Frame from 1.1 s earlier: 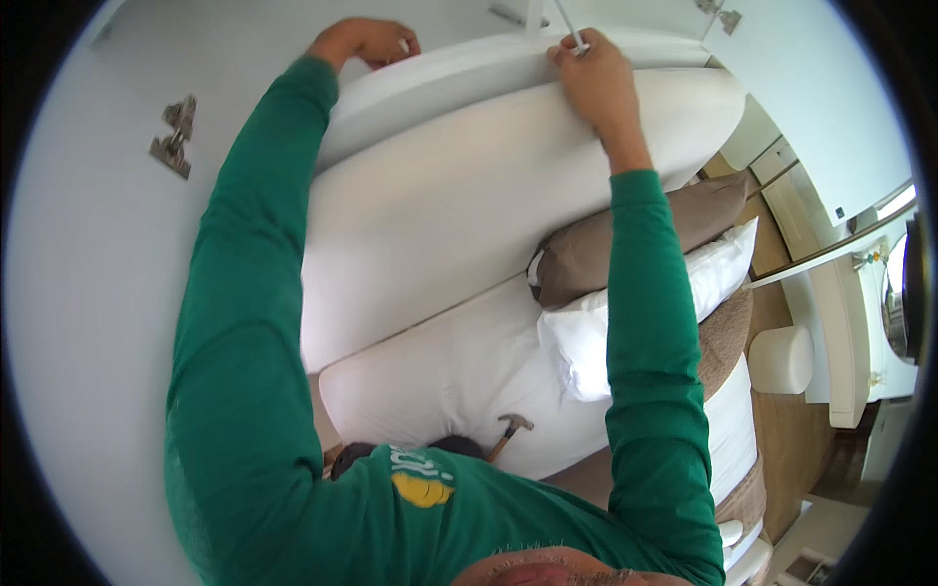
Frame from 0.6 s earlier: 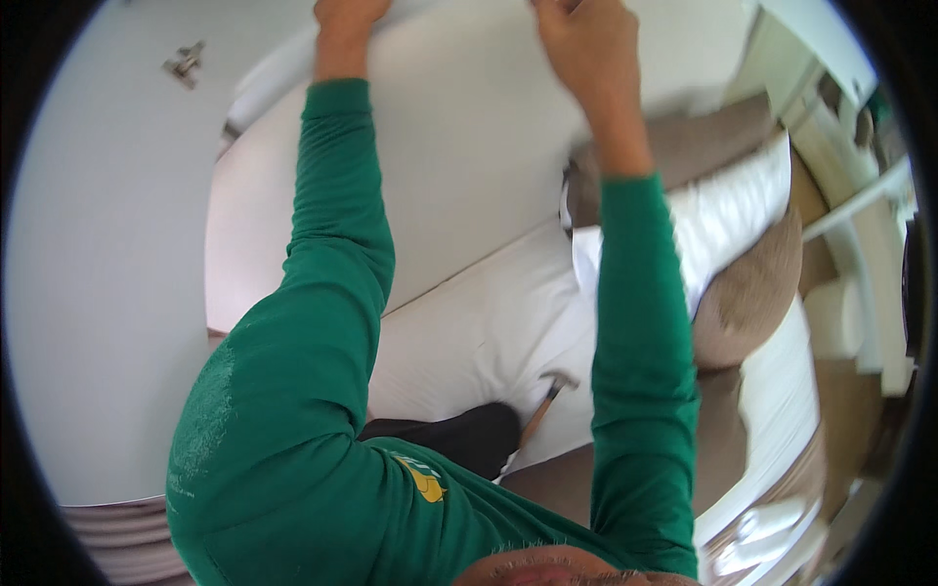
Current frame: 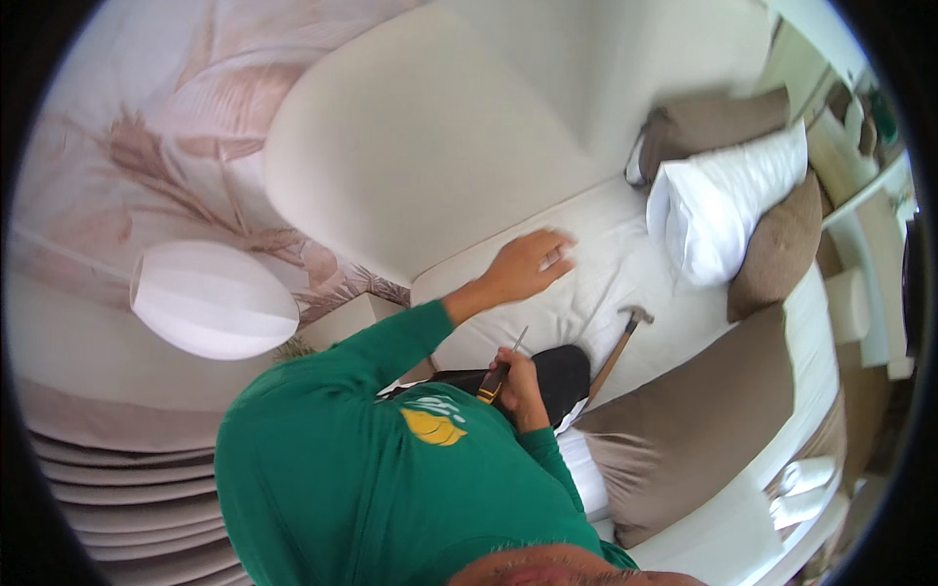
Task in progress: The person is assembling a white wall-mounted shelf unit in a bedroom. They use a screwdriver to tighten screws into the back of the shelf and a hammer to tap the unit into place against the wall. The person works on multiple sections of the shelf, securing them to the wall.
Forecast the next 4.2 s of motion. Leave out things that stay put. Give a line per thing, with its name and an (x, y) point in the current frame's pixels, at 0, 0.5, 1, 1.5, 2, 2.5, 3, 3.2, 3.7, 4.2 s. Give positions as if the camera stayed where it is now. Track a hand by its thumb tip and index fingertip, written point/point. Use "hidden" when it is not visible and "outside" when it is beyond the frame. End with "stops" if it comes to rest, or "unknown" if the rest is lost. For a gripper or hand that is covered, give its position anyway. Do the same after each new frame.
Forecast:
screwdriver with black and orange handle: (501, 368) (507, 383) (557, 404) (576, 324) (611, 312) (671, 337) (661, 343) stops
claw hammer with wooden handle: (621, 343) (621, 343) (621, 343) (621, 343) (621, 343) (621, 343) (622, 345) (620, 346) (618, 354) (632, 292)
left hand: (569, 262)/(568, 246) (375, 368)/(374, 363) (358, 355)/(354, 354) (368, 337)/(359, 334) (559, 276)/(554, 263) (569, 275)/(565, 268) (799, 67)/(791, 57) outside outside outside
right hand: (502, 343)/(498, 347) (488, 372)/(484, 374) (528, 409)/(537, 400) (552, 326)/(561, 329) (601, 319)/(614, 320) (654, 337)/(675, 337) (611, 353)/(624, 351) (612, 355)/(621, 351) (611, 363)/(617, 358) (628, 303)/(631, 296)

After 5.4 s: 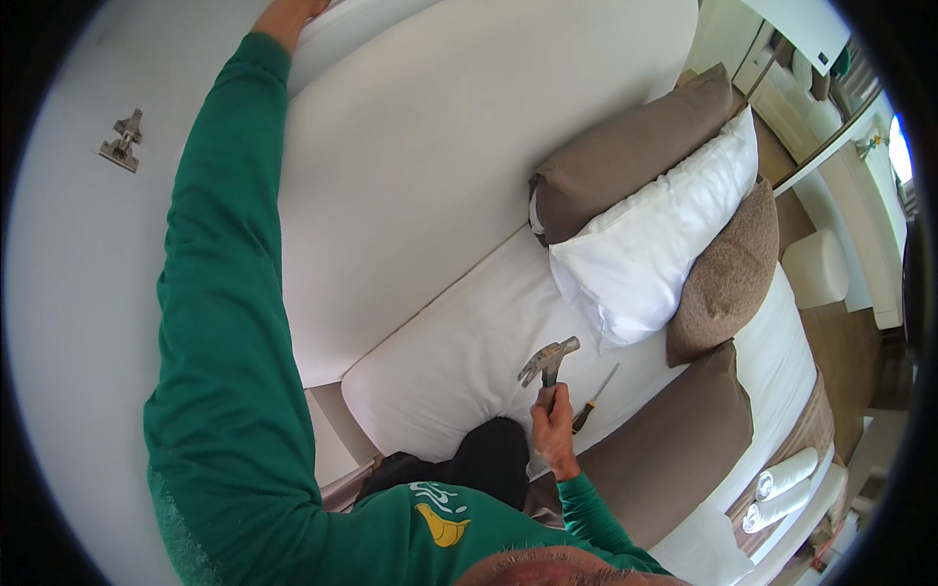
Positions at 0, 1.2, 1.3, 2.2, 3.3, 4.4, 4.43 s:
claw hammer with wooden handle: (548, 390) (553, 317) (553, 309) (523, 297) outside outside outside
right hand: (540, 404)/(546, 401) (543, 339)/(547, 329) (541, 332)/(544, 320) (512, 322)/(512, 306) outside/(604, 15) (523, 24)/(548, 21) (523, 24)/(548, 22)

